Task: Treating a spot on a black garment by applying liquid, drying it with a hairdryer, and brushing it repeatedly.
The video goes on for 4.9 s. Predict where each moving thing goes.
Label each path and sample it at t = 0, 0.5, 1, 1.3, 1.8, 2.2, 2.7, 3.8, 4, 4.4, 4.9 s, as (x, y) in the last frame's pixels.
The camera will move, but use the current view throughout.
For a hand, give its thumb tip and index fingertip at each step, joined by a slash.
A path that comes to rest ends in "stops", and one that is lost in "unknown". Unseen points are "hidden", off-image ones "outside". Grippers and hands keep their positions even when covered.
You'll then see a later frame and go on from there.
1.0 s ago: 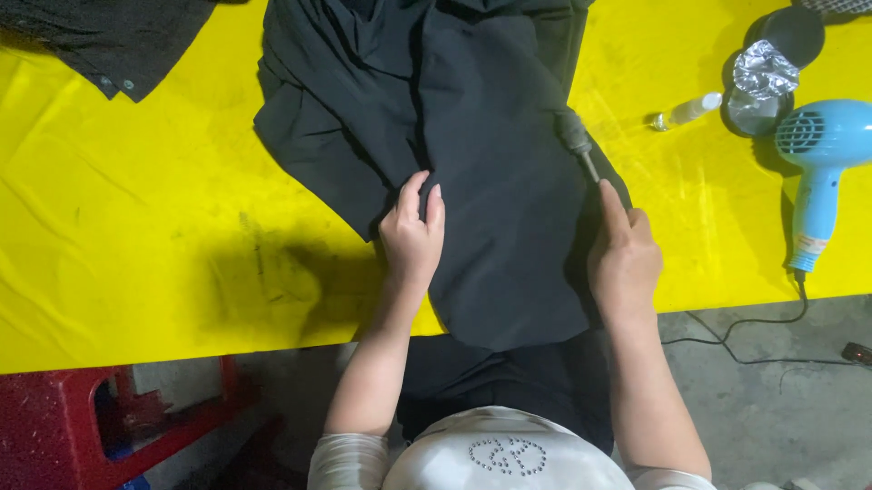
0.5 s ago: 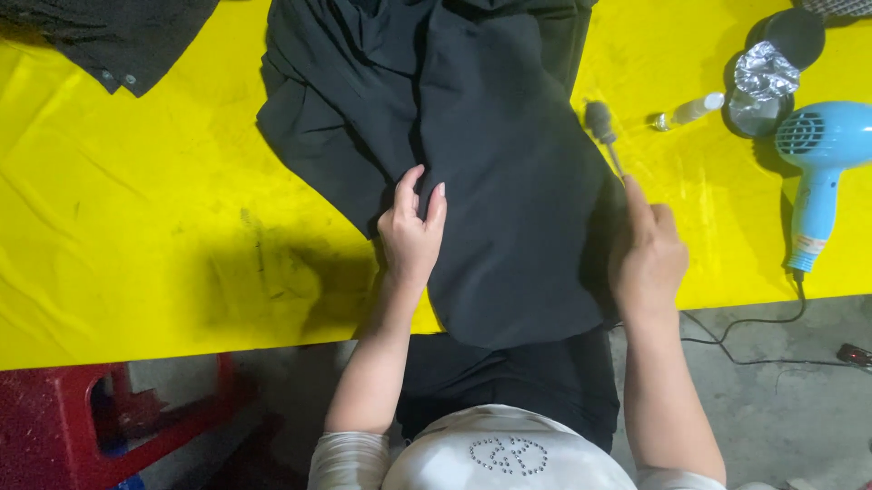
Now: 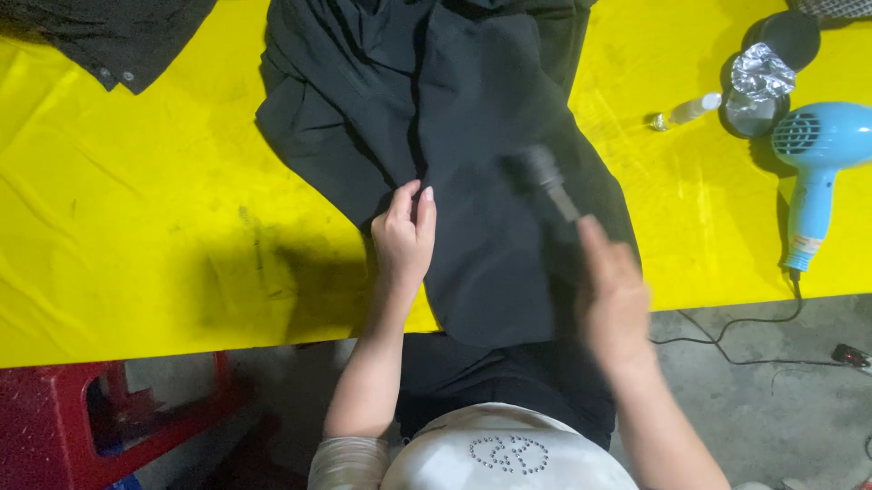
long-handled brush with dark head: (561, 200) (532, 207) (474, 210) (523, 147) (495, 227) (489, 244) (498, 252) (558, 158) (532, 209) (659, 168) (667, 173)
left hand: (428, 194)/(421, 184) (424, 201)/(423, 191) (431, 217)/(418, 188) (423, 218)/(415, 187) (421, 218)/(413, 188) (423, 219)/(416, 188) (424, 220)/(419, 189) (421, 218)/(413, 190) (425, 217)/(416, 189) (430, 217)/(418, 194) (433, 217)/(424, 195)
right hand: (596, 268)/(579, 228) (565, 275)/(545, 237) (528, 259)/(502, 225) (546, 225)/(527, 184) (550, 281)/(526, 242) (546, 299)/(524, 260) (559, 303)/(532, 267) (592, 227)/(573, 182) (589, 266)/(564, 232) (679, 233)/(686, 197) (679, 116)/(731, 84)

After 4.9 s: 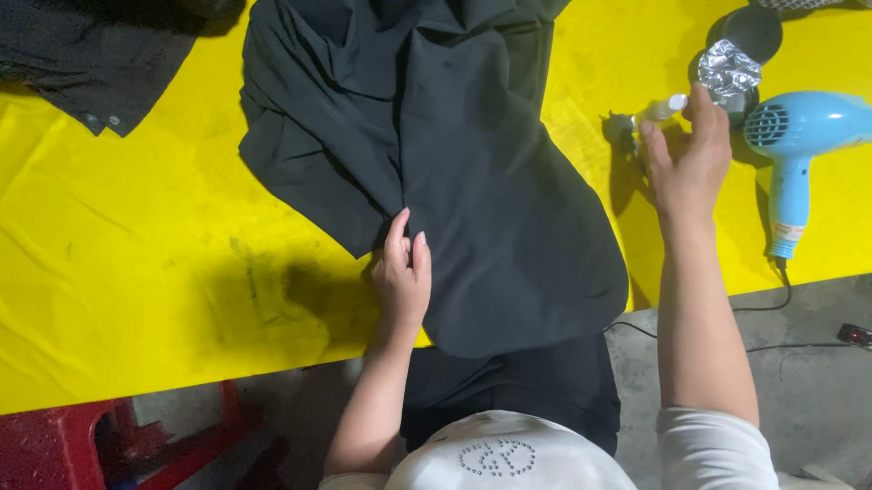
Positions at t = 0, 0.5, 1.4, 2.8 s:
small clear spray bottle: (659, 112) (585, 144) (559, 112) (688, 73)
right hand: (648, 119)/(694, 85) (567, 173)/(582, 116) (526, 130)/(540, 90) (666, 73)/(712, 28)

